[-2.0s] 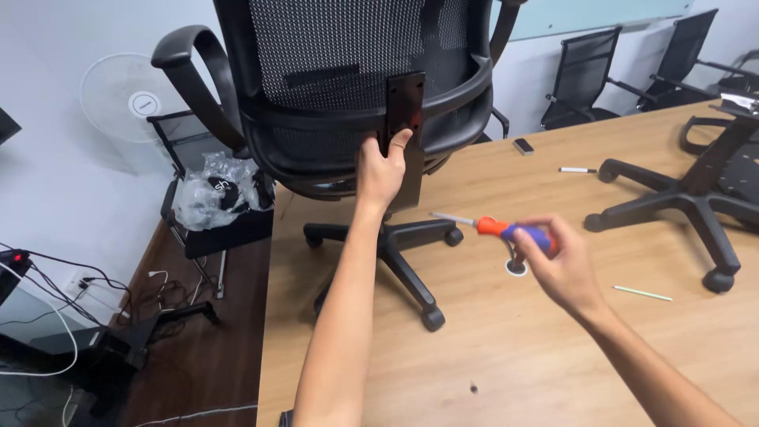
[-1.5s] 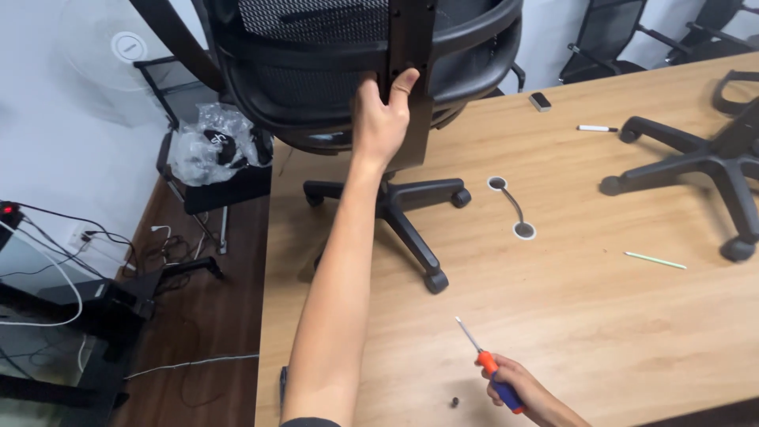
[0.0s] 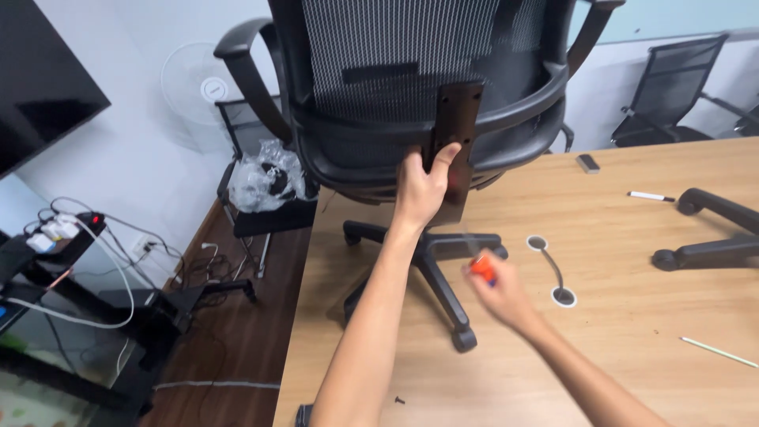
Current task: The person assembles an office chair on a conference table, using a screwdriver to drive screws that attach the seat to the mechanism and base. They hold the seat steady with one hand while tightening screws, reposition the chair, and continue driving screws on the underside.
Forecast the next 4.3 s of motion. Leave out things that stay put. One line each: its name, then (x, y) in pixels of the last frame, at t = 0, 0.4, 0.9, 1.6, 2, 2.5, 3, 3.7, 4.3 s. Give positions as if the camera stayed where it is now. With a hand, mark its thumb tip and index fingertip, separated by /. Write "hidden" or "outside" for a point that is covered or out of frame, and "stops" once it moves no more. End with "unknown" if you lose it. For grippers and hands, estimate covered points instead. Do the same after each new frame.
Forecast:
orange and blue screwdriver: (482, 268) (529, 145) (528, 77) outside outside outside (715, 398) (682, 413) (678, 417)
black mesh backrest: (421, 71) (423, 51) (411, 19) outside (610, 51) (730, 182) (602, 343) (578, 377) (598, 379)
left hand: (455, 146)/(439, 157) (455, 151)/(447, 151) (438, 117)/(435, 142) outside outside (750, 327)/(738, 319) (652, 399)/(647, 413) (627, 415)/(633, 425) outside
right hand: (470, 273)/(470, 269) (515, 125)/(512, 128) (491, 63)/(514, 65) outside outside outside (687, 380)/(700, 379) (659, 394)/(662, 399) (653, 414)/(671, 411)

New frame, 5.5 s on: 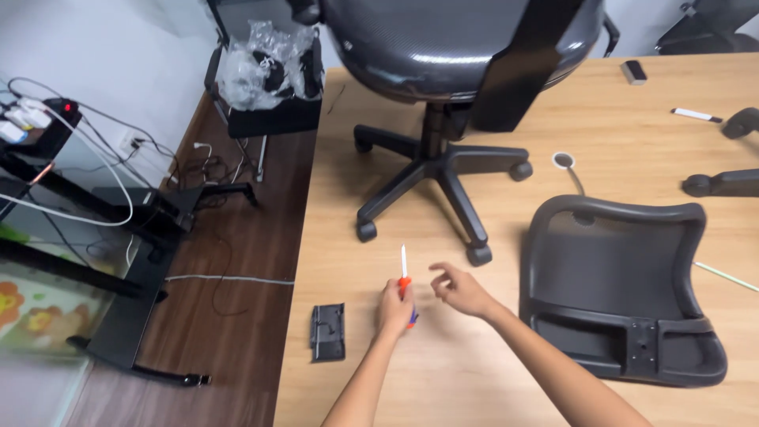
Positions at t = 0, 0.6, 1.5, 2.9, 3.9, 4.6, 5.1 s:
orange and blue screwdriver: (406, 288) (381, 331) (383, 352) hidden hidden hidden hidden
office chair seat with wheeled base: (445, 101) (445, 101) (445, 101) (460, 86) (453, 75) (440, 106) (438, 124)
small black screw: hidden (401, 303) (354, 287) hidden hidden hidden hidden
left hand: (409, 284)/(403, 284) (382, 330)/(367, 324) (376, 321)/(373, 319) (474, 112)/(474, 105) outside outside outside/(445, 18)
right hand: (438, 288)/(430, 267) (400, 311)/(402, 308) (348, 290)/(346, 287) (505, 110)/(492, 107) outside outside outside/(460, 15)

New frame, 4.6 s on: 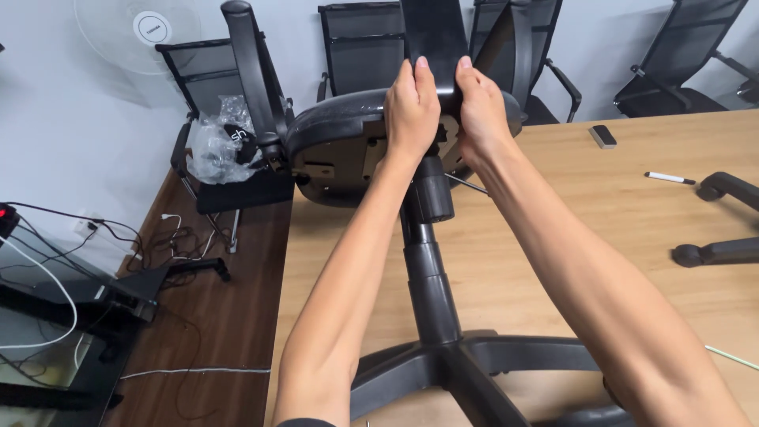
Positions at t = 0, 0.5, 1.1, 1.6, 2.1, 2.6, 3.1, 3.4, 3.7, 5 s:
black mesh backrest: (605, 413) (605, 413) (605, 413) (605, 413) (605, 413) (605, 413) outside outside (663, 426) (678, 363)
office chair seat with wheeled base: (415, 196) (414, 208) (417, 214) (417, 209) (419, 212) (426, 231) (432, 244) (437, 257) (438, 251) (405, 243)
left hand: (422, 62)/(424, 85) (410, 89)/(412, 105) (405, 107)/(410, 121) (420, 148)/(403, 129) (413, 177)/(395, 143) (456, 272)/(459, 262) (438, 312)/(469, 322) (442, 337)/(467, 331) (435, 343)/(461, 327) outside
right hand: (466, 58)/(448, 81) (444, 87)/(428, 103) (432, 107)/(422, 119) (432, 121)/(432, 135) (452, 198)/(447, 188) (539, 303)/(526, 294) (543, 426)/(561, 392) outside/(555, 382) outside/(564, 385) (435, 370)/(442, 351)

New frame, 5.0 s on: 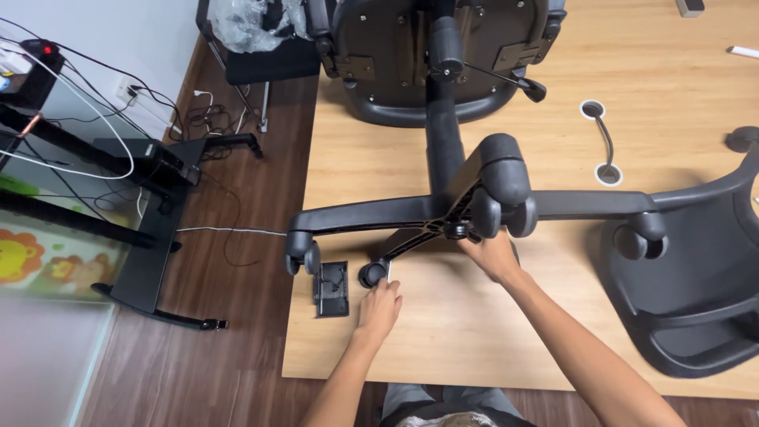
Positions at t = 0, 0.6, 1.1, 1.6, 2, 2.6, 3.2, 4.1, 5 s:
orange and blue screwdriver: (388, 282) (380, 308) (415, 256) (419, 294) (428, 195) (434, 203) (444, 187) (482, 167) (478, 165)
office chair seat with wheeled base: (441, 107) (445, 104) (450, 101) (460, 108) (457, 119) (463, 119) (466, 114) (459, 120) (455, 126)
black cylindrical tension knob: (445, 50) (445, 50) (445, 50) (445, 50) (445, 50) (445, 50) (445, 50) (445, 50) (464, 80)
left hand: (402, 297)/(398, 286) (387, 308)/(385, 286) (427, 245)/(421, 236) (447, 288)/(439, 290) (450, 206)/(438, 205) (450, 222)/(429, 214) (460, 222)/(439, 227) (446, 122)/(453, 125) (441, 90)/(469, 107)
right hand: (456, 234)/(465, 221) (460, 231)/(475, 207) (462, 235)/(470, 222) (498, 274)/(505, 254) (504, 232)/(505, 210) (518, 235)/(508, 211) (520, 240)/(524, 236) (474, 191)/(467, 183) (478, 172)/(463, 186)

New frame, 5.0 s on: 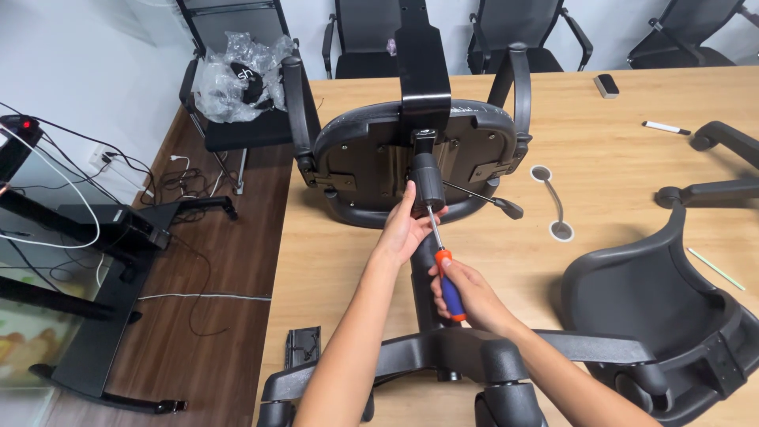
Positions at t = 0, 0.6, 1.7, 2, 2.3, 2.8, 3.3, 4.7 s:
orange and blue screwdriver: (445, 267) (445, 265) (462, 264) (466, 247) (467, 242) (437, 212) (400, 204) (407, 199)
left hand: (407, 182)/(434, 194) (409, 181)/(432, 189) (451, 166)/(443, 180) (448, 172)/(444, 179) (434, 171)/(448, 177) (419, 160)/(420, 169) (397, 167)/(406, 183) (434, 165)/(428, 166)
right hand: (446, 262)/(433, 275) (452, 254)/(433, 268) (466, 256)/(449, 269) (471, 240)/(454, 254) (471, 235)/(454, 249) (439, 220)/(428, 220) (448, 160)/(451, 169) (425, 172)/(424, 188)

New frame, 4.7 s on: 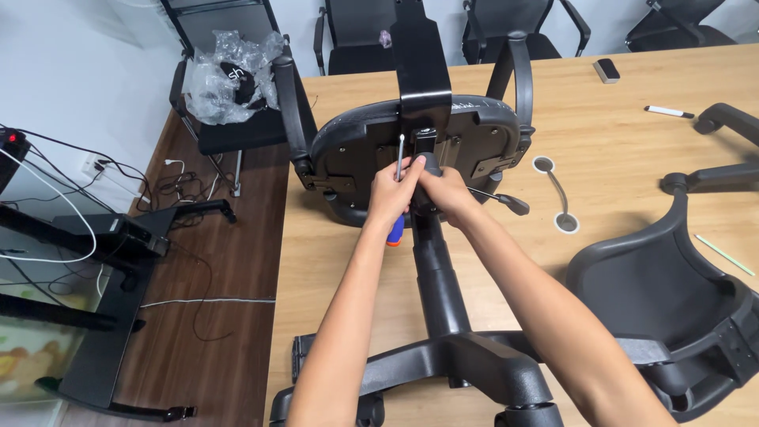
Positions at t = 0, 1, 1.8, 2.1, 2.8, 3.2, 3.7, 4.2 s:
left hand: (421, 160)/(416, 161) (415, 156)/(410, 159) (409, 158)/(413, 166) (413, 155)/(414, 162) (408, 152)/(414, 169) (411, 153)/(415, 163) (406, 152)/(413, 175) (409, 161)/(412, 158)
right hand: (413, 167)/(414, 183) (405, 181)/(431, 179) (407, 179)/(415, 189) (410, 175)/(418, 185) (416, 169)/(419, 182) (403, 177)/(423, 184) (430, 168)/(411, 183) (435, 171)/(422, 180)

